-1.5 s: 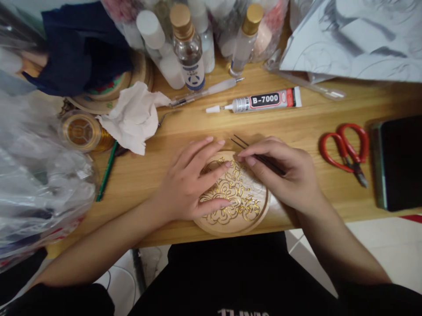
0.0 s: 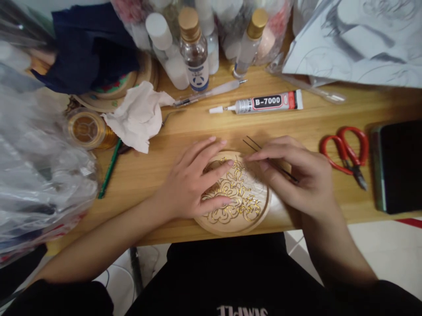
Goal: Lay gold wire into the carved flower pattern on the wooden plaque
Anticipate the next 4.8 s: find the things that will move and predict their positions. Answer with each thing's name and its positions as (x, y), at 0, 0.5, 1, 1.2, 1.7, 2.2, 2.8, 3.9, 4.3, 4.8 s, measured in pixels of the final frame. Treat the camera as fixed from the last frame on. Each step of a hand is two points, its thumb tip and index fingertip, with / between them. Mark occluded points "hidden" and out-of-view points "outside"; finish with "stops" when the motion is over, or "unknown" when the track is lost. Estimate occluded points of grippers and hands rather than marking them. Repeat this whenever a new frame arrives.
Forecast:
black tweezers: (272, 162) (266, 183) (264, 182) (263, 183) (264, 184) (265, 185) (314, 182) (280, 188) (279, 196) (281, 194)
thin gold wire strand: hidden hidden hidden (238, 163) (238, 163) (238, 163) (238, 163) (241, 168) stops
left hand: (232, 202)/(237, 166) (232, 199)/(235, 165) (231, 199)/(233, 164) (231, 198)/(233, 163) (249, 215)/(236, 161) (253, 223)/(234, 161) (253, 223)/(235, 158) (255, 219)/(238, 164) (251, 217)/(236, 163) (250, 218)/(237, 163)
right hand: (261, 165)/(250, 161) (264, 194)/(251, 181) (259, 190)/(249, 180) (257, 190)/(249, 180) (257, 188)/(249, 180) (256, 190)/(249, 180) (292, 180)/(278, 167) (265, 189)/(255, 180) (265, 195)/(256, 184) (265, 194)/(257, 183)

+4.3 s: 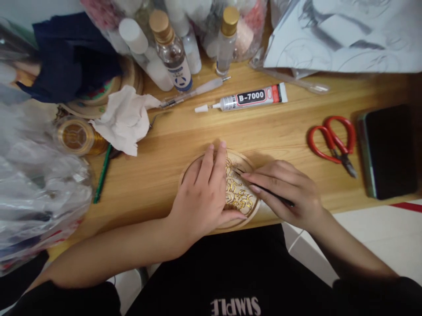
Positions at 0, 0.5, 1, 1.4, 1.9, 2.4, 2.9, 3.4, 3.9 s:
black tweezers: (265, 189) (267, 187) (267, 186) (268, 185) (269, 185) (269, 184) (269, 186) (291, 187) (256, 187)
left hand: (244, 212)/(225, 159) (243, 212)/(226, 160) (241, 212)/(224, 163) (238, 214)/(228, 167) (239, 213)/(229, 165) (239, 198)/(226, 156) (231, 189)/(226, 162) (231, 194)/(226, 162) (233, 195)/(226, 160)
right hand: (253, 189)/(242, 178) (253, 188)/(243, 177) (255, 187)/(243, 175) (255, 186)/(243, 174) (256, 186)/(245, 174) (256, 186)/(245, 174) (256, 187)/(245, 175) (270, 187)/(259, 174) (248, 197)/(236, 180)

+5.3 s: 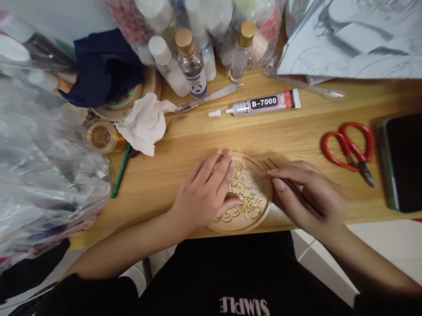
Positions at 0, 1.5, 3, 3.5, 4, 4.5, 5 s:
black tweezers: (295, 188) (260, 201) (267, 198) (311, 183) (259, 166) (271, 157) (264, 163)
left hand: (244, 199)/(232, 164) (235, 187)/(232, 165) (267, 240)/(245, 172) (269, 241)/(247, 173) (270, 242)/(246, 174) (268, 237)/(245, 174) (268, 237)/(247, 178)
right hand: (272, 186)/(270, 173) (251, 197)/(242, 181) (256, 197)/(246, 179) (281, 181)/(280, 161) (254, 163)/(245, 163) (259, 153)/(253, 152) (253, 169)/(255, 154)

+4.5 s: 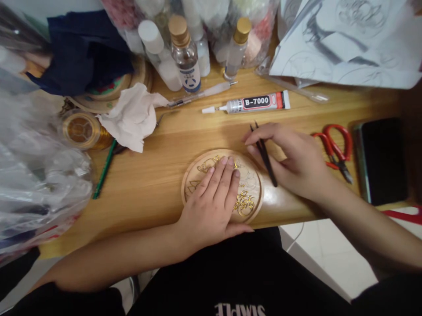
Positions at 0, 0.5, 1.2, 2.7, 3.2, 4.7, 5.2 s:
black tweezers: (264, 154) (256, 160) (256, 157) (254, 157) (248, 167) (248, 168) (264, 170)
right hand: (253, 150)/(246, 149) (246, 166)/(248, 152) (244, 165)/(247, 149) (244, 162)/(246, 148) (245, 168)/(238, 161) (247, 167)/(238, 162) (250, 172)/(235, 166)

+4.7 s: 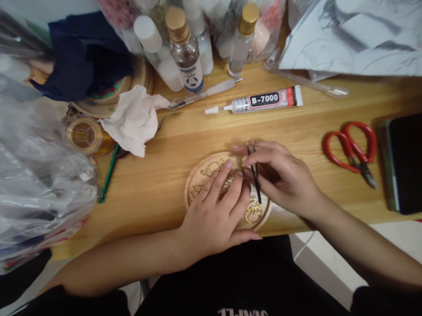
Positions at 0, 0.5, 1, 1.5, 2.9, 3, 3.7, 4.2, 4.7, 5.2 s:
black tweezers: (255, 173) (273, 176) (264, 173) (262, 174) (269, 177) (271, 175) (273, 176) (270, 176) (265, 177) (265, 179)
thin gold wire strand: (240, 163) (240, 167) (238, 170) (238, 168) (242, 169) (243, 168) (245, 166) (242, 167) (240, 168) (240, 172)
right hand: (254, 171)/(244, 166) (258, 178)/(241, 172) (250, 173)/(240, 170) (249, 170)/(243, 171) (253, 172)/(248, 172) (254, 169)/(249, 171) (259, 168)/(250, 173) (257, 168)/(248, 173) (252, 170)/(244, 174) (249, 175)/(244, 178)

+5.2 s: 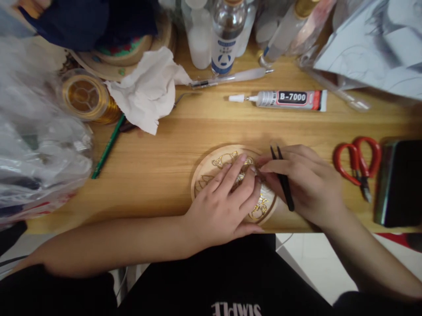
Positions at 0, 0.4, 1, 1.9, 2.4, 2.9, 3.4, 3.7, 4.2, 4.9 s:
black tweezers: (283, 178) (285, 173) (293, 172) (305, 189) (296, 190) (312, 194) (305, 189) (305, 188) (312, 205) (308, 216)
round wooden plaque with flower pattern: (234, 188) (234, 188) (234, 188) (234, 188) (234, 188) (234, 188) (234, 188) (234, 188) (234, 191) (249, 192)
left hand: (269, 231)/(258, 179) (268, 230)/(258, 180) (268, 228)/(257, 180) (261, 222)/(257, 180) (259, 219)/(257, 180) (258, 219)/(257, 180) (256, 218)/(257, 180) (258, 219)/(259, 183) (233, 154)/(232, 150) (206, 204)/(211, 177)
right hand: (264, 171)/(261, 174) (264, 169)/(264, 169) (266, 171)/(269, 166) (288, 178)/(289, 171) (285, 176)/(278, 169) (299, 180)/(290, 168) (288, 180)/(289, 169) (289, 180)/(288, 168) (295, 192)/(296, 183) (291, 211)/(295, 197)

